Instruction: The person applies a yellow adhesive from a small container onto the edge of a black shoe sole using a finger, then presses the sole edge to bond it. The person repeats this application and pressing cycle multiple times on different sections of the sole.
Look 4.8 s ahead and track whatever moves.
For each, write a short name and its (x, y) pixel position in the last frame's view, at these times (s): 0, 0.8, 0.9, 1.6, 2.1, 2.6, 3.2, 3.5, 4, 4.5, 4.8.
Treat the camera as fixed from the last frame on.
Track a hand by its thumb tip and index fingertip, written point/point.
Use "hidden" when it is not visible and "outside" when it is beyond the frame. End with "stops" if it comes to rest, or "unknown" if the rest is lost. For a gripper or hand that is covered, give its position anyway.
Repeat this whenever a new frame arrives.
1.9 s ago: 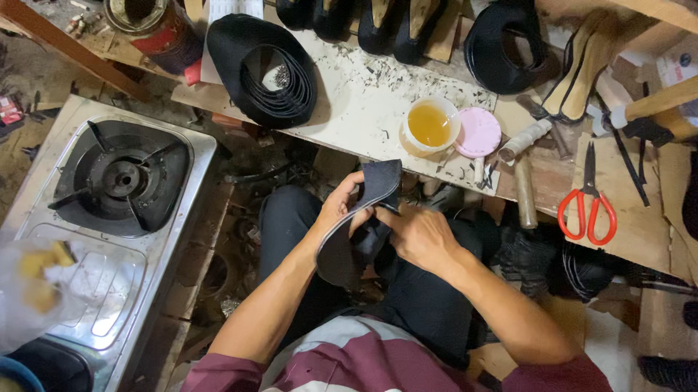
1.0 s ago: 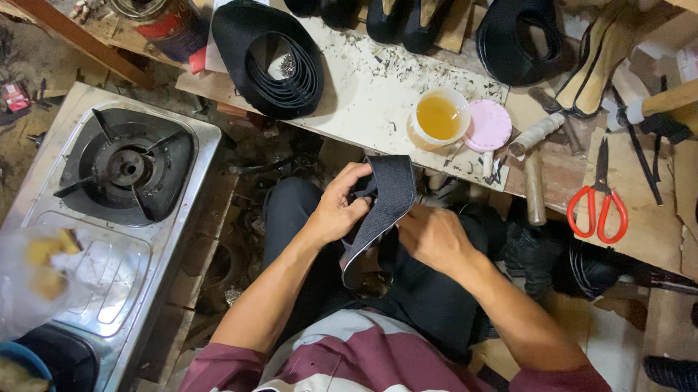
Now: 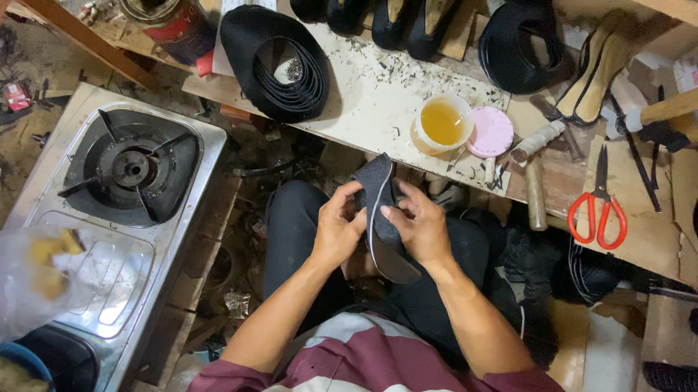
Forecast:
black shoe upper: (382, 218) (353, 211) (328, 203) (325, 223) (341, 237) (361, 235) (290, 205) (329, 246) (348, 252) (365, 250) (363, 255)
left hand: (371, 209)/(365, 185) (371, 222)/(371, 203) (361, 217)/(361, 204) (356, 197)/(365, 194) (371, 208)/(386, 205) (373, 196)/(379, 191) (353, 199)/(356, 196) (354, 197)/(362, 202) (367, 190)/(371, 190) (374, 192)/(377, 189) (375, 192)/(376, 187)
right hand: (384, 210)/(400, 180) (383, 202)/(394, 168) (410, 174)/(424, 147) (419, 188)/(422, 177) (403, 215)/(385, 193) (411, 230)/(389, 219) (438, 160)/(447, 142) (425, 168)/(430, 158) (409, 219)/(389, 206) (408, 216)/(389, 202) (415, 209)/(391, 192)

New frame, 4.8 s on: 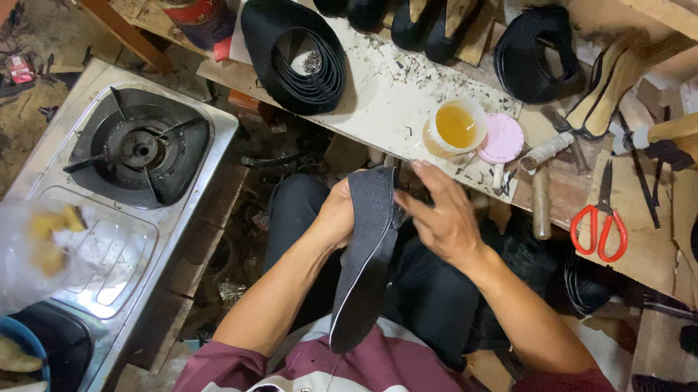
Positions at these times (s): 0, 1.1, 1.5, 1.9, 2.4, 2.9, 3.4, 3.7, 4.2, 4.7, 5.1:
black shoe upper: (365, 253) (349, 249) (329, 234) (341, 236) (351, 239) (356, 221) (343, 219) (348, 219) (346, 230) (348, 215) (337, 212)
left hand: (381, 190)/(383, 186) (364, 171)/(368, 169) (349, 169)/(356, 164) (357, 168)/(360, 167) (369, 175)/(375, 172) (358, 156)/(355, 174) (358, 185)/(364, 184) (367, 184)/(372, 184) (369, 196)/(379, 195) (363, 170)/(352, 194) (371, 203)/(350, 221)
right hand: (421, 210)/(399, 191) (413, 223)/(391, 208) (435, 157)/(451, 128) (430, 181)/(435, 170) (415, 219)/(392, 207) (397, 221)/(398, 181) (443, 150)/(455, 138) (417, 217)/(411, 197) (419, 221)/(398, 209) (401, 226)/(397, 198) (434, 158)/(448, 124)

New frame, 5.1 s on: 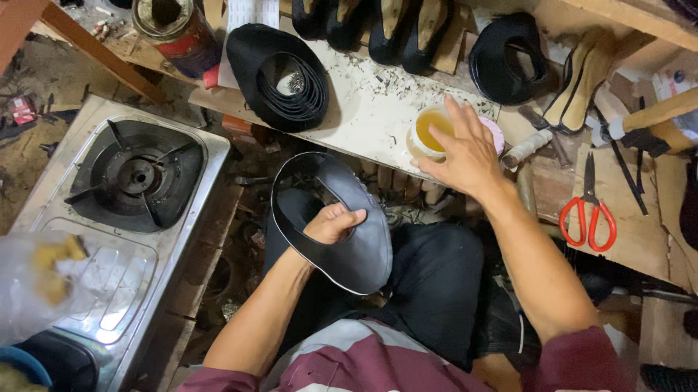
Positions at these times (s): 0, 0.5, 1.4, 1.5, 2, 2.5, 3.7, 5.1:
black shoe upper: (333, 223) (332, 222) (329, 218) (325, 218) (328, 220) (317, 214) (333, 236) (347, 231)
left hand: (365, 211)/(346, 230) (365, 212)/(372, 218) (370, 215)/(375, 234) (362, 215)/(368, 234) (364, 224)/(378, 229) (350, 207)/(367, 214) (343, 208)/(351, 194) (365, 213)/(361, 236)
right hand: (422, 163)/(432, 130) (410, 234)/(395, 215) (417, 194)/(416, 171) (428, 174)/(433, 148) (405, 231)/(384, 218) (412, 233)/(392, 225) (427, 167)/(436, 162) (427, 169)/(437, 147)

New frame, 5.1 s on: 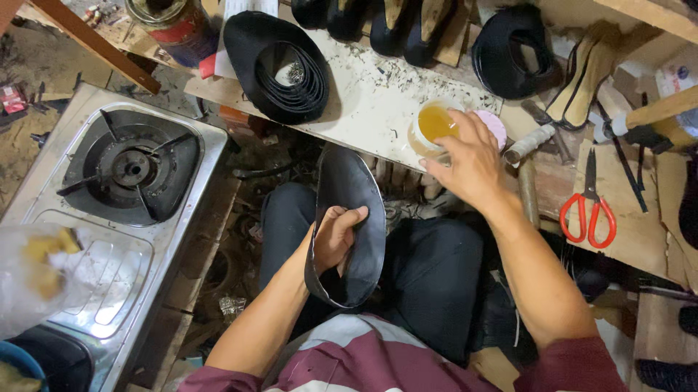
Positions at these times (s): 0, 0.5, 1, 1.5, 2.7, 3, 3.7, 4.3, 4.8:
black shoe upper: (346, 225) (350, 232) (348, 218) (341, 220) (351, 208) (326, 204) (448, 252) (486, 356) (514, 312)
left hand: (364, 208)/(360, 231) (366, 215)/(372, 227) (370, 209)/(358, 230) (361, 206)/(349, 221) (375, 209)/(379, 217) (348, 186)/(343, 207) (336, 213)/(347, 204) (292, 171)/(277, 161) (291, 175)/(279, 164)
right hand: (428, 164)/(438, 141) (403, 218)/(386, 199) (393, 224)/(388, 194) (428, 151)/(438, 148) (407, 227)/(391, 225) (395, 249)/(404, 215) (465, 307)/(528, 293) (498, 365)/(528, 370) (515, 313)/(556, 346)

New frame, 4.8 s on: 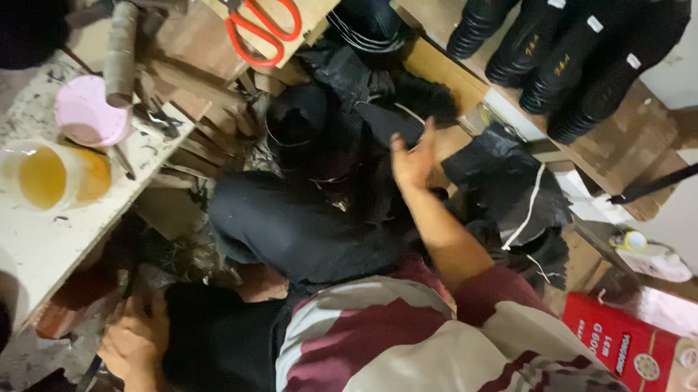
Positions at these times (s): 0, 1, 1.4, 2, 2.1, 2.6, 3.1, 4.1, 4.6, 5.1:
black shoe upper: outside outside outside outside outside (207, 334) (202, 347) (191, 332) (196, 332) (161, 308)
left hand: (157, 292)/(143, 298) (127, 310)/(96, 303) (109, 292)/(31, 307) (89, 282)/(55, 287) (91, 283)/(106, 288) (210, 263)/(203, 262) (216, 261)/(211, 265) (241, 258)/(219, 244) (225, 268)/(198, 258) (209, 262)/(188, 236)
right hand: (390, 124)/(437, 99) (341, 173)/(342, 147) (355, 141)/(358, 119) (308, 148)/(294, 125) (300, 158)/(284, 137) (233, 230)/(210, 215) (236, 228)/(211, 213) (238, 246)/(214, 231) (158, 178)/(124, 146) (220, 234)/(183, 248)

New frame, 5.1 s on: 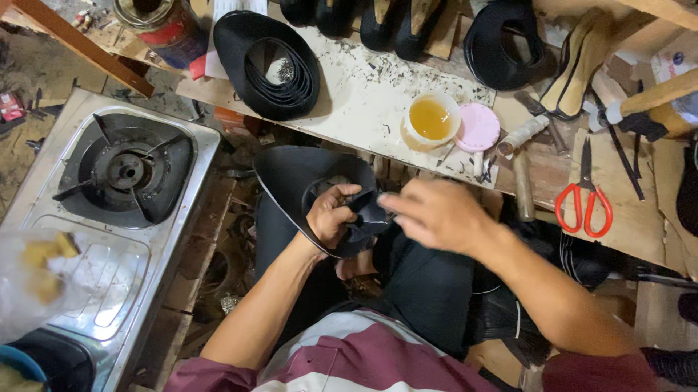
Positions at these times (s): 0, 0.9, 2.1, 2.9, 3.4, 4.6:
black shoe upper: (323, 200) (341, 213) (311, 229) (338, 232) (328, 223) (378, 237)
left hand: (353, 214)/(362, 188) (363, 222)/(378, 195) (340, 204)/(345, 175) (363, 209)/(367, 180) (353, 203)/(351, 167) (363, 221)/(346, 198)
right hand: (406, 223)/(387, 202) (419, 227)/(388, 214) (406, 201)/(406, 186) (393, 239)/(372, 217) (405, 231)/(392, 211) (378, 210)/(391, 174)

